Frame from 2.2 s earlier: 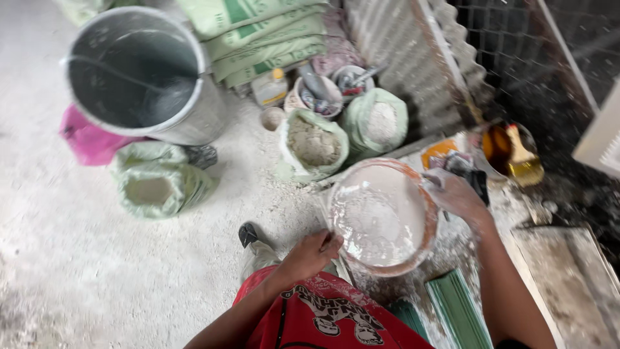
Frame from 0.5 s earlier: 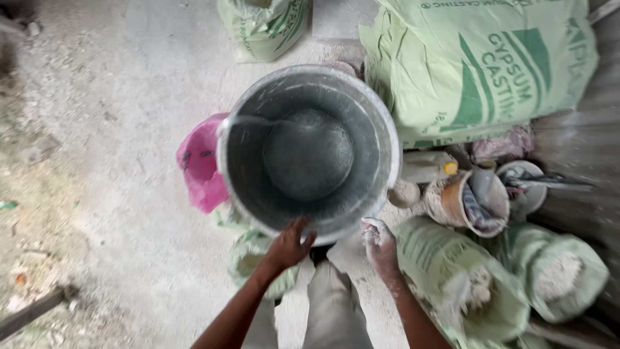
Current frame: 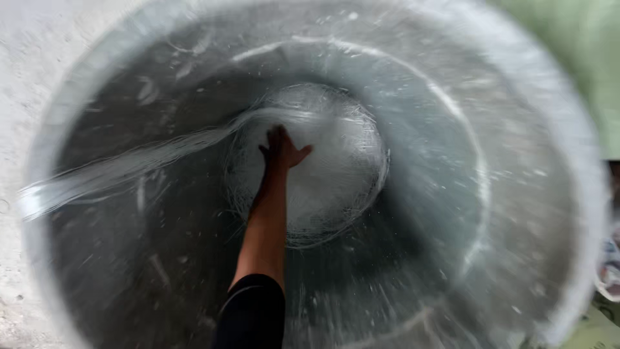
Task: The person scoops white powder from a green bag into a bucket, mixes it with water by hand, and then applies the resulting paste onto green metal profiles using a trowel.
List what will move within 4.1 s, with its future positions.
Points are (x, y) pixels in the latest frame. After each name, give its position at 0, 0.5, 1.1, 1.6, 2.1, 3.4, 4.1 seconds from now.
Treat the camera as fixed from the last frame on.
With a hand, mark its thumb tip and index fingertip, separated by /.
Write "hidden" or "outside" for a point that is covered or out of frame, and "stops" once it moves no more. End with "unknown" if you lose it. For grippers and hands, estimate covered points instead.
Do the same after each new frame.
bunch of white fiberglass strands: (308, 163) (307, 164) (361, 260) (353, 310) (329, 291) outside (326, 274)
left hand: (321, 144)/(280, 116) (300, 156)/(299, 142) (290, 267)/(289, 240) (282, 308)/(274, 264) (288, 305)/(282, 261) outside outside/(248, 274)
right hand: (411, 344)/(406, 332) outside/(408, 347) (394, 311)/(390, 300) (388, 290)/(395, 276) (388, 280)/(398, 263) (379, 284)/(381, 281) (385, 286)/(384, 272)

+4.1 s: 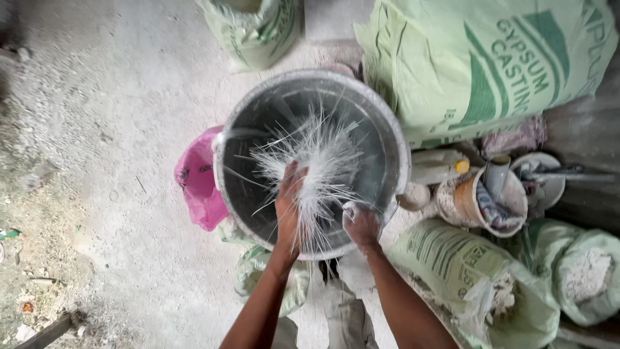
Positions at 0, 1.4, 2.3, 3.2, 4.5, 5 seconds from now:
bunch of white fiberglass strands: (315, 170) (333, 202) stops
left hand: (293, 184)/(289, 164) (351, 228)/(350, 218) outside outside outside outside
right hand: (347, 205)/(348, 201) outside/(490, 347) outside outside outside outside

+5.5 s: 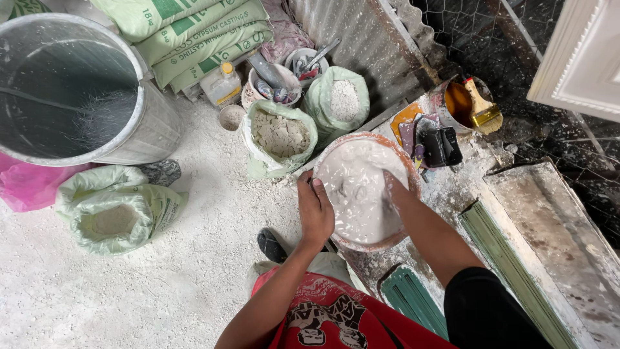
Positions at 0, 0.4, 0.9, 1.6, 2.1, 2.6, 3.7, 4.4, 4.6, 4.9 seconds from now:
right hand: (354, 182)/(358, 173) (369, 179)/(369, 169) (371, 178)/(367, 168) (372, 173)/(373, 174) (339, 111)/(346, 98) (354, 186)/(351, 167) (355, 184)/(350, 171) (336, 195)/(332, 184) (349, 195)/(344, 185) (363, 190)/(358, 180)

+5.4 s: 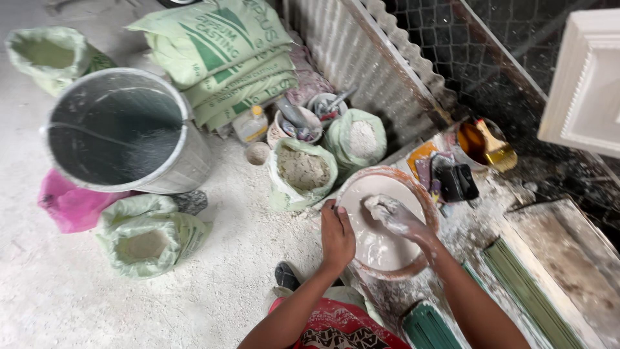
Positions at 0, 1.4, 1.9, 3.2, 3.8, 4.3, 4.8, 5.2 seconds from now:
left hand: (341, 207)/(334, 200) (336, 205)/(331, 198) (336, 207)/(331, 199) (339, 208)/(335, 201) (341, 209)/(336, 201) (338, 208)/(334, 200) (331, 204)/(329, 197) (327, 202)/(325, 196)
right hand: (378, 210)/(369, 201) (368, 218)/(377, 199) (357, 227)/(361, 227) (382, 216)/(380, 206) (388, 232)/(392, 228) (390, 220)/(389, 219) (371, 217)/(371, 212) (352, 223)/(357, 220)

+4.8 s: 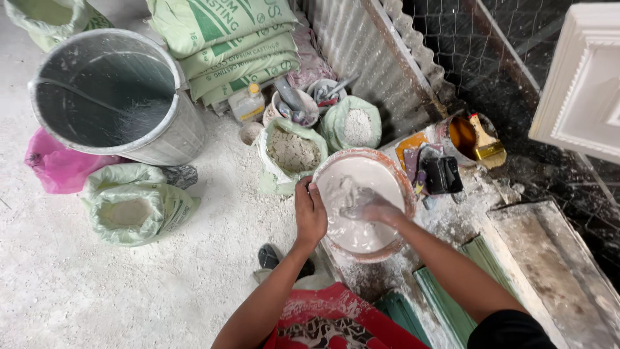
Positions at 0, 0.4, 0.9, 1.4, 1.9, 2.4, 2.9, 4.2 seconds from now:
right hand: (356, 205)/(357, 201) (337, 209)/(343, 208) (350, 210)/(352, 209) (339, 198)/(341, 200) (345, 213)/(348, 216) (360, 201)/(362, 205) (347, 202)/(350, 204) (367, 200)/(370, 202)

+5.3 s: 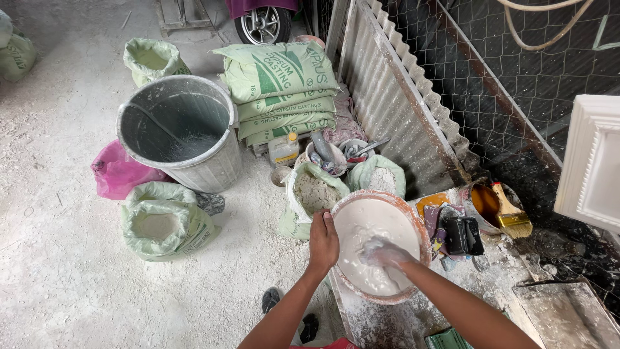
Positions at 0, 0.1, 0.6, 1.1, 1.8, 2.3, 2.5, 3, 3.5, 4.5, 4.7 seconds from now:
right hand: (368, 252)/(371, 256) (364, 252)/(367, 255) (367, 260)/(370, 263) (361, 251)/(364, 255) (360, 253)/(362, 252) (356, 260)/(358, 259) (365, 259)/(367, 257) (358, 255)/(362, 253) (364, 256)/(366, 253) (373, 262)/(375, 258) (360, 257)/(364, 253)

